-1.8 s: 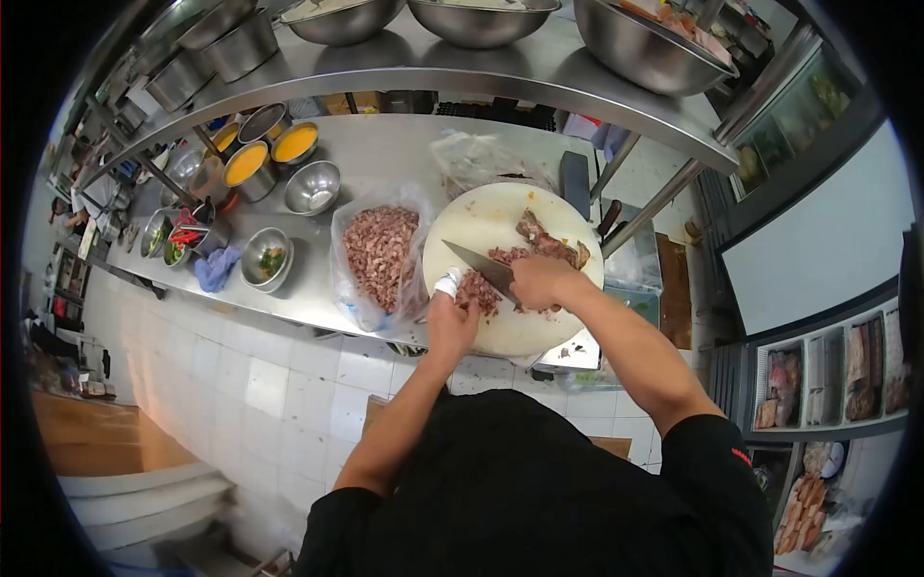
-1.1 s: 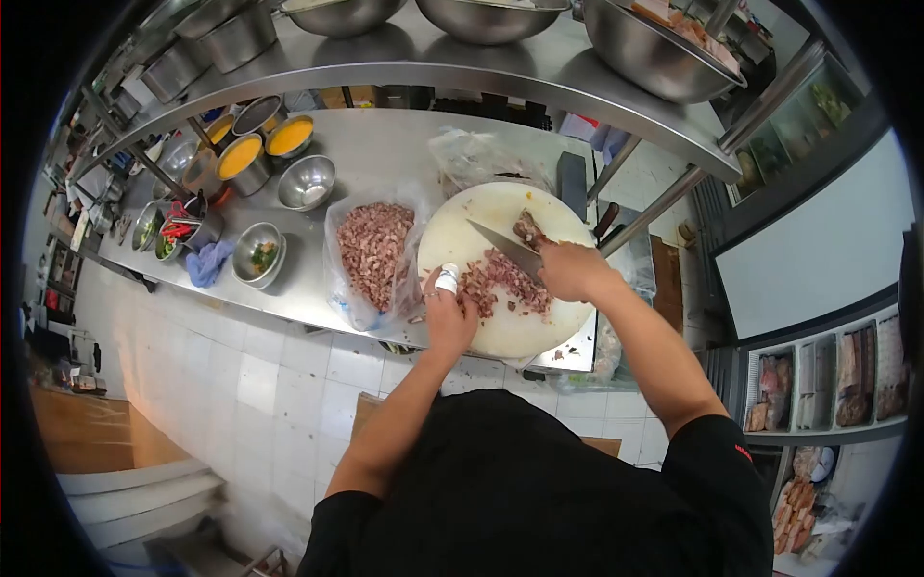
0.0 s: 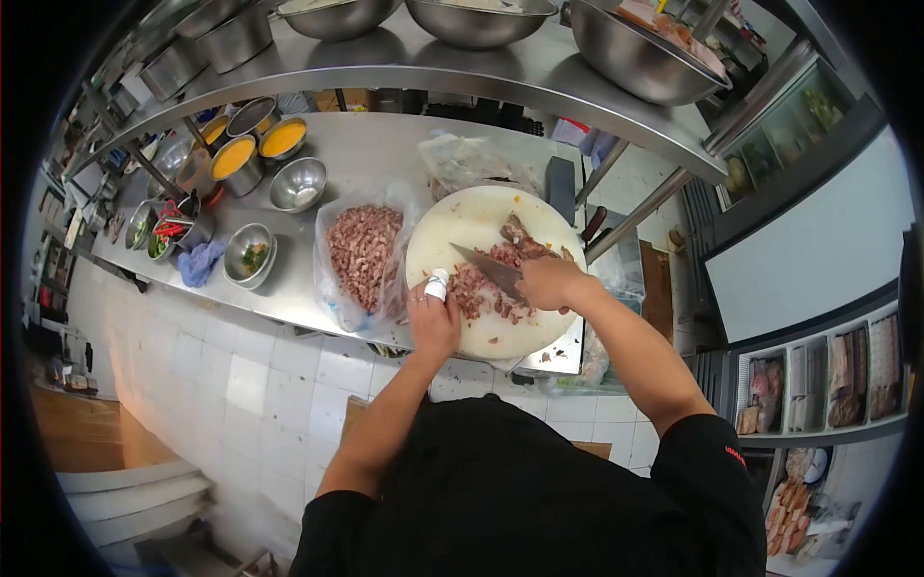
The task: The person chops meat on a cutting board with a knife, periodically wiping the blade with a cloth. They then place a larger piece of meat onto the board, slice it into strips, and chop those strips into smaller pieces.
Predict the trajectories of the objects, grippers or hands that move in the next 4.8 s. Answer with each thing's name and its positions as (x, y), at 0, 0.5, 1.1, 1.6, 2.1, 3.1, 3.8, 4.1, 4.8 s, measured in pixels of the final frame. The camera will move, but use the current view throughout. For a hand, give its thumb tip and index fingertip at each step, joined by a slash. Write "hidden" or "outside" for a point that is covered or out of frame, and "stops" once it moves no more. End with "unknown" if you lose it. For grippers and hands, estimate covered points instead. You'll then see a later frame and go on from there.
large kitchen knife: (500, 274) (540, 252) (520, 273) (509, 279) (499, 275) (526, 254) (532, 264) (515, 261) (515, 246)
small pile of diced meat: (488, 290) (514, 278) (494, 281) stops
left hand: (453, 292)/(438, 274) (507, 294)/(498, 248) (475, 289)/(474, 249) (461, 280)/(460, 252) (453, 270)/(448, 244) (486, 333)/(463, 260) (496, 309)/(466, 261) (491, 305)/(466, 263) (470, 301)/(454, 255)
right hand: (530, 285)/(536, 286) (560, 263)/(565, 255) (540, 299)/(543, 285) (524, 309)/(533, 304) (513, 294)/(525, 293) (548, 271)/(552, 267) (557, 281)/(557, 272) (544, 286)/(542, 279) (532, 267)/(536, 257)

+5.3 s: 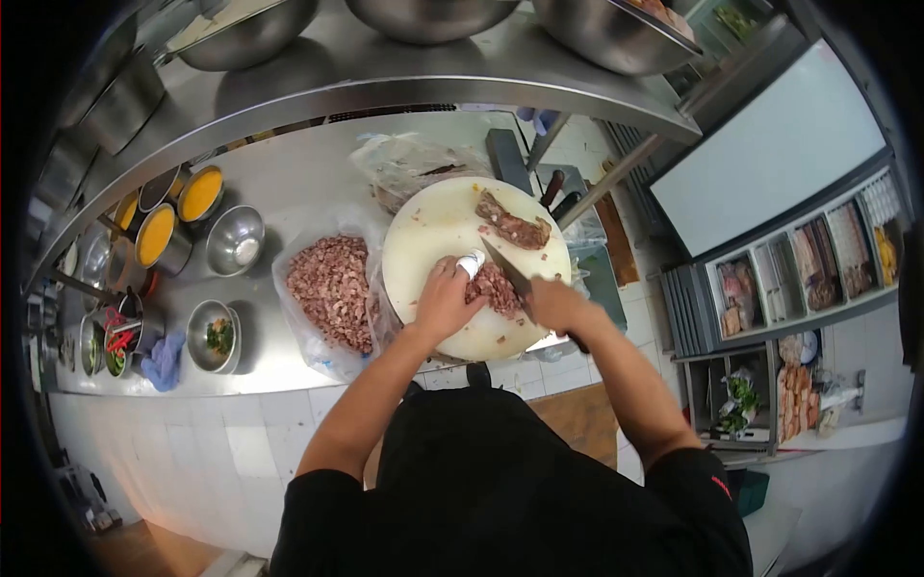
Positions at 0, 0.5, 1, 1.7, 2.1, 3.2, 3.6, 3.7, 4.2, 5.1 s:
large kitchen knife: (514, 277) (488, 277) (476, 271) (454, 283) (458, 294) (461, 293) (509, 247) (520, 239) (505, 263) (597, 283)
small pile of diced meat: (492, 287) (472, 291) (481, 293) (481, 293) (481, 293) (481, 293) (481, 293) (504, 277) (495, 285) (504, 283)
left hand: (484, 303)/(473, 256) (463, 298)/(444, 266) (442, 310)/(420, 282) (440, 327)/(418, 308) (432, 341)/(410, 326) (478, 351)/(413, 332) (496, 305)/(428, 262) (490, 270)/(439, 237) (467, 292)/(435, 263) (501, 303)/(469, 226)
right hand: (531, 292)/(540, 294) (513, 298)/(511, 287) (508, 283)/(505, 278) (490, 288)/(491, 286) (498, 296)/(495, 295) (495, 296)/(503, 292) (532, 248)/(528, 243) (542, 249)/(538, 239) (538, 269)/(532, 262) (604, 301)/(605, 292)

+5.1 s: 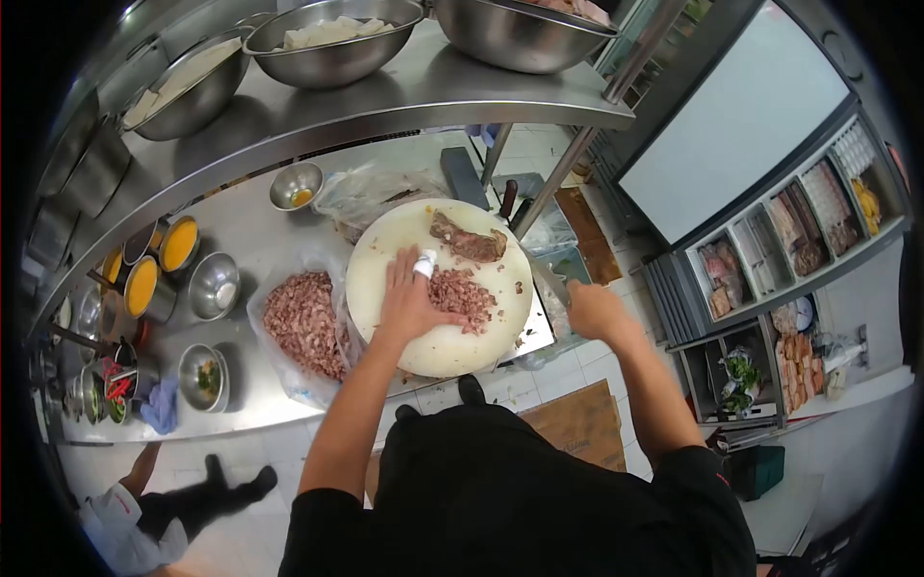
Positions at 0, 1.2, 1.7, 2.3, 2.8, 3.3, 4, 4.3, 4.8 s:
large kitchen knife: (556, 286) (337, 347) (454, 303) (507, 317) (553, 293) (490, 301) (480, 300) (468, 294) (459, 295)
small pile of diced meat: (462, 299) (292, 314) hidden hidden hidden hidden hidden hidden hidden
large brown piece of meat: (468, 239) (468, 239) (468, 239) (468, 239) (454, 301) (453, 313) stops
left hand: (461, 318)/(422, 248) (302, 288)/(289, 279) (313, 291)/(281, 283) (436, 234)/(426, 223) (445, 312)/(443, 293) (433, 320)/(432, 302) stops
right hand: (565, 302)/(566, 293) (331, 327)/(333, 328) (478, 319)/(470, 317) (534, 331)/(521, 328) (581, 316)/(577, 306) (539, 315)/(529, 302) (528, 308)/(517, 297) (509, 298)/(506, 293) (504, 298)/(501, 289)

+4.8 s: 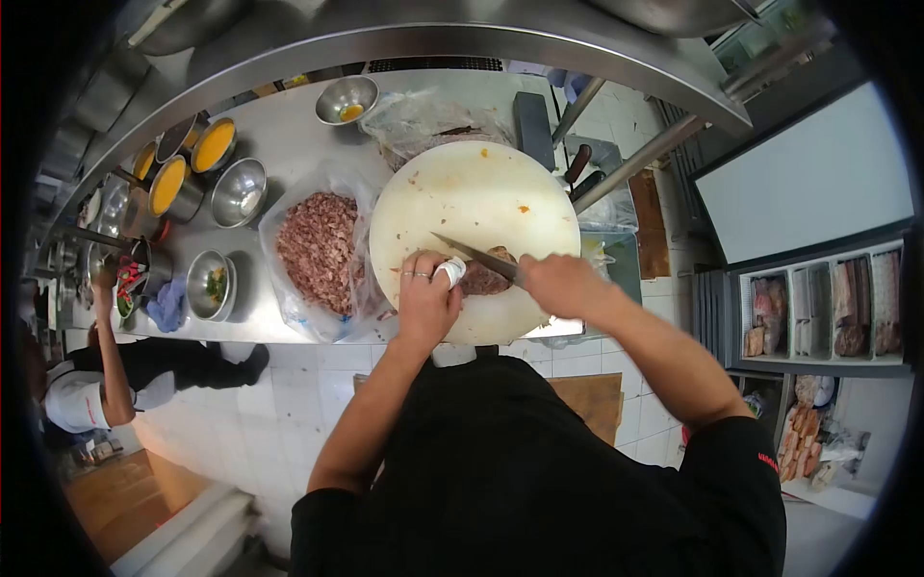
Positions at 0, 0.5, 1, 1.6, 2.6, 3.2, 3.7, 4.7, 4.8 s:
large kitchen knife: (492, 261) (490, 266) (490, 273) (471, 264) (459, 259) (452, 259) (445, 260) (445, 273) (443, 274)
large brown piece of meat: (476, 276) (474, 274) (475, 272) (472, 269) (469, 266) (467, 261) (466, 257) (460, 253) (459, 253)
left hand: (451, 281)/(458, 263) (441, 272)/(441, 256) (441, 274)/(442, 256) (439, 275)/(440, 258) (438, 271)/(435, 258) (427, 265)/(424, 252) (423, 268)/(419, 255) (416, 266)/(412, 258) (417, 267)/(412, 258)
right hand: (542, 279)/(542, 268) (537, 300)/(535, 288) (543, 304)/(539, 289) (517, 295)/(518, 286) (506, 283)/(505, 274) (494, 282)/(494, 274) (484, 289)/(485, 280) stops

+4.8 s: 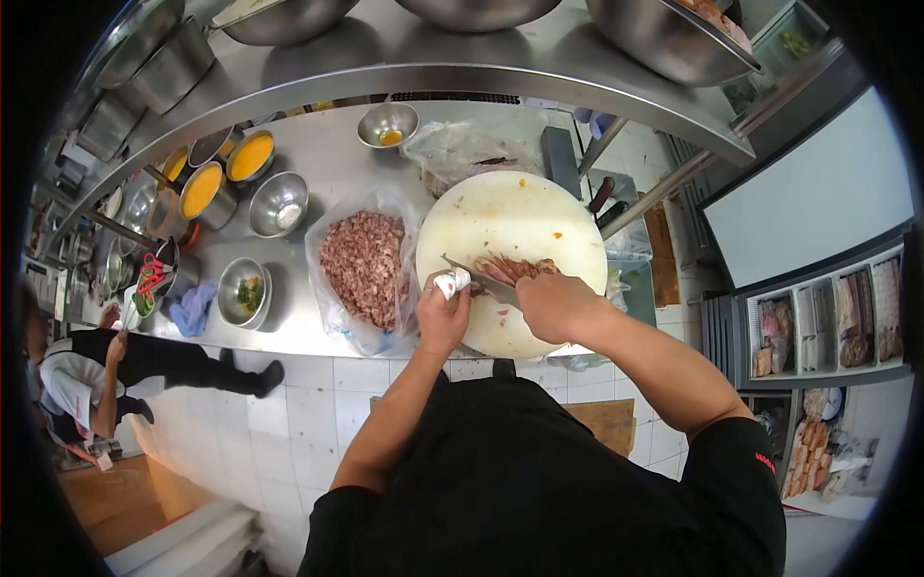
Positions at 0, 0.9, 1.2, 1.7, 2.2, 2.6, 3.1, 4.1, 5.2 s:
large kitchen knife: (495, 288) (497, 289) (491, 285) (538, 281) (584, 273) (588, 275) (569, 283) (555, 256) (555, 263)
large brown piece of meat: (502, 273) (502, 271) (500, 267) (499, 276) (535, 279) (535, 279) (537, 283) (543, 284) (536, 281)
left hand: (466, 283)/(462, 275) (463, 282)/(460, 273) (461, 285)/(461, 275) (481, 271)/(475, 247) (515, 261)/(513, 242) (535, 296)/(525, 277) (531, 287)/(530, 262) (526, 281)/(526, 265) (523, 286)/(514, 269)
right hand: (537, 306)/(538, 299) (536, 302)/(534, 296) (529, 314)/(536, 315) (562, 299)/(567, 305) (609, 293)/(614, 283) (613, 293)/(615, 286) (600, 320)/(598, 308) (594, 281)/(589, 273) (592, 277)/(591, 272)

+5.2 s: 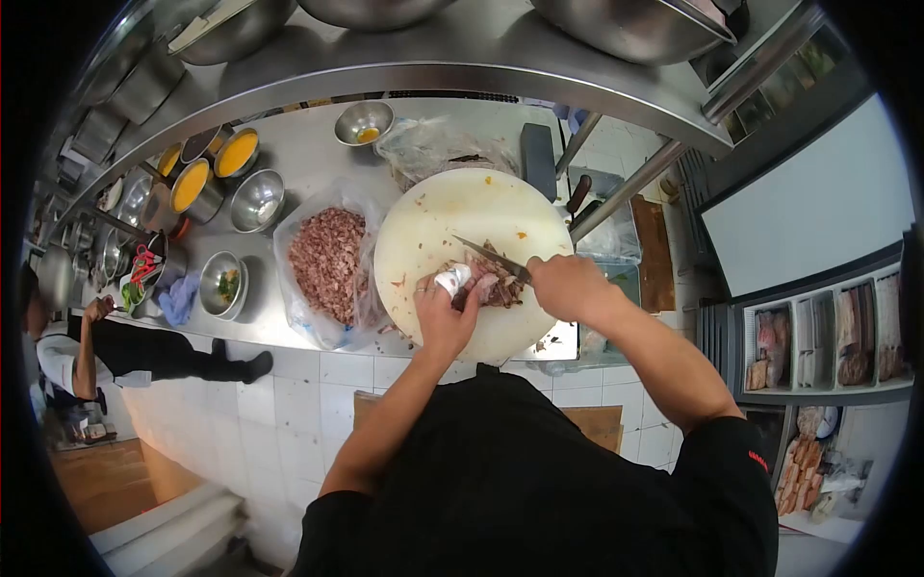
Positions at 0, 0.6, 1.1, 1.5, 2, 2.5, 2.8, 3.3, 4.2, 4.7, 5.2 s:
large kitchen knife: (507, 264) (502, 264) (501, 276) (501, 269) (485, 265) (484, 270) (494, 265) (495, 264) (487, 264) (483, 262) (477, 271)
right hand: (546, 280)/(547, 275) (538, 286)/(539, 279) (542, 294)/(539, 286) (541, 282)/(541, 278) (529, 289)/(529, 284) (525, 296)/(526, 290) (530, 284)/(535, 281) (534, 282)/(534, 278) (527, 278)/(530, 281) (523, 282)/(522, 278) (524, 291)/(525, 291)

